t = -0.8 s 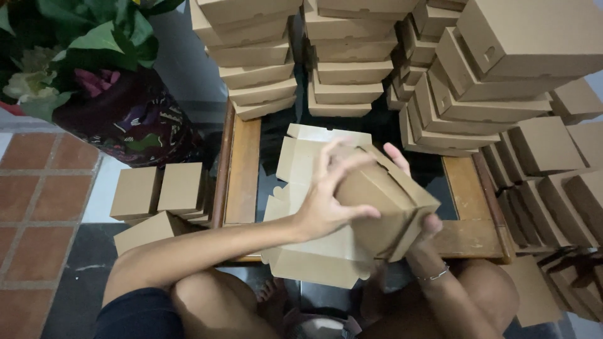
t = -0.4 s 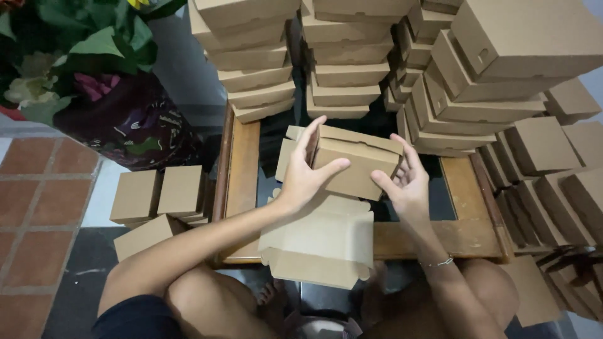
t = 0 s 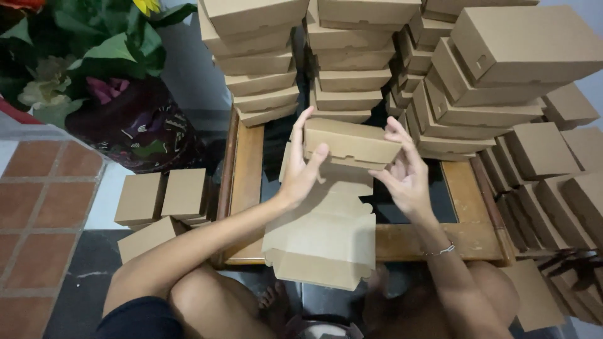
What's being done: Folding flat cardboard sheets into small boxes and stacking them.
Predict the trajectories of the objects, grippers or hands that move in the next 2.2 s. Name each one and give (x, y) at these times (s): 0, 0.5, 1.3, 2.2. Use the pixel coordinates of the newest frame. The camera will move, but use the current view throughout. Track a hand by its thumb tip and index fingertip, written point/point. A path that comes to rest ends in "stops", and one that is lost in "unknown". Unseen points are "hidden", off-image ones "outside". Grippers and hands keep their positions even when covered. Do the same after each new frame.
folded brown cardboard box: (351, 144) (353, 157) (344, 170) (417, 188)
left hand: (332, 145)/(314, 105) (344, 177)/(307, 129) (334, 203)/(299, 145) (388, 233)/(383, 170)
right hand: (371, 168)/(386, 136) (376, 177)/(406, 140) (360, 200)/(385, 153) (377, 219)/(425, 186)

